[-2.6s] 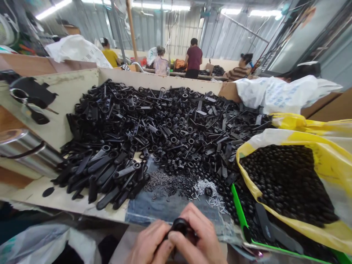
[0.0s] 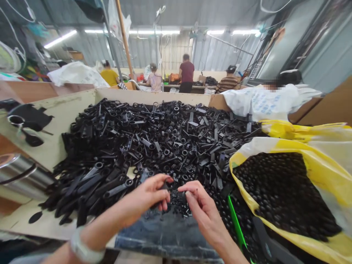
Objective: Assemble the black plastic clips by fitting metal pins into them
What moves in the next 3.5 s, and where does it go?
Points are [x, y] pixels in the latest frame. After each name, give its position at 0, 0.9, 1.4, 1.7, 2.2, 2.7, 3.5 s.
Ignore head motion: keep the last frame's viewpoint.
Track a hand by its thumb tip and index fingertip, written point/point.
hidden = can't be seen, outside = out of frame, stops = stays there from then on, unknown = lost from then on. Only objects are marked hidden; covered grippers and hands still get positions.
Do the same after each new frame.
black plastic clip body: [159, 197] [158, 238] [158, 244] [161, 251] [158, 251] [156, 251] hidden
left hand: [169, 190]/[173, 180] [163, 241]/[171, 231] [168, 243]/[172, 241] [166, 250]/[175, 238] [164, 263]/[165, 251] [165, 254]/[169, 246] unknown

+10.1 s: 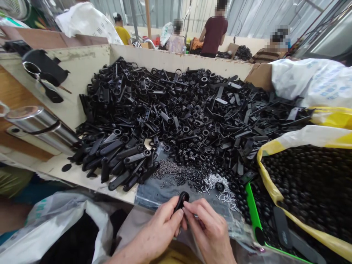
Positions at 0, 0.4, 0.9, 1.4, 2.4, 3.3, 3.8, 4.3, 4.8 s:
black plastic clip body: [180, 205] [172, 202] [173, 200] [174, 200] [173, 198] [170, 196] [172, 190] [174, 176] [180, 187]
flat black plastic clip lever: hidden hidden hidden hidden hidden hidden [199, 144] [204, 178] [200, 189]
small metal pin: [184, 207] [182, 206] [179, 204] [180, 202] [179, 201] hidden hidden hidden hidden
left hand: [182, 210]/[182, 202] [176, 199]/[178, 194] [177, 200]/[179, 196] [179, 203]/[176, 194] [178, 200]/[177, 196] [177, 190]/[177, 195] [181, 190]/[179, 183] [183, 177]/[177, 166] [187, 185]/[186, 173]
right hand: [189, 210]/[181, 209] [189, 217]/[183, 198] [192, 210]/[180, 207] [190, 212]/[181, 201] [190, 208]/[181, 199] [214, 179]/[208, 174] [197, 145]/[201, 150] [197, 173]/[198, 179] [207, 198]/[201, 191]

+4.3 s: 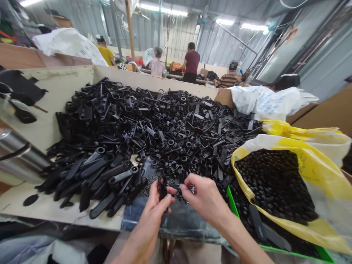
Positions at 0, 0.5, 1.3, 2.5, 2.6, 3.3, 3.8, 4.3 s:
black plastic clip body: [162, 191] [168, 201] [172, 198] [178, 220] [176, 218] [107, 173] hidden hidden
flat black plastic clip lever: [190, 188] [187, 200] [177, 203] [181, 215] [180, 214] [110, 170] hidden hidden
black plastic clip body: hidden hidden hidden hidden hidden hidden [90, 205] [163, 204]
left hand: [170, 190]/[165, 180] [175, 198]/[173, 186] [177, 198]/[175, 190] [174, 225]/[176, 204] [175, 225]/[178, 204] [96, 167]/[100, 162] [106, 189]/[112, 183] [162, 185]/[165, 183]
right hand: [183, 184]/[185, 191] [194, 207]/[187, 201] [180, 214]/[178, 204] [175, 217]/[178, 225] [176, 217]/[177, 223] [161, 163]/[157, 165] [144, 156]/[145, 158] [169, 198]/[166, 202]

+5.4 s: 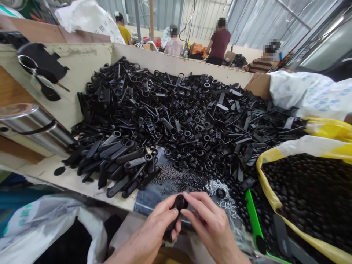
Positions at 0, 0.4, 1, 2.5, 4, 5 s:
black plastic clip body: [175, 215] [178, 216] [185, 224] [169, 227] [167, 238] [168, 201]
left hand: [180, 207]/[184, 196] [181, 214]/[181, 203] [187, 227]/[190, 220] [183, 228]/[181, 219] [176, 247]/[171, 228] [174, 197]/[172, 202]
right hand: [188, 208]/[182, 195] [189, 220]/[181, 206] [202, 228]/[190, 221] [179, 218]/[170, 207] [171, 233]/[174, 238] [197, 189]/[193, 195]

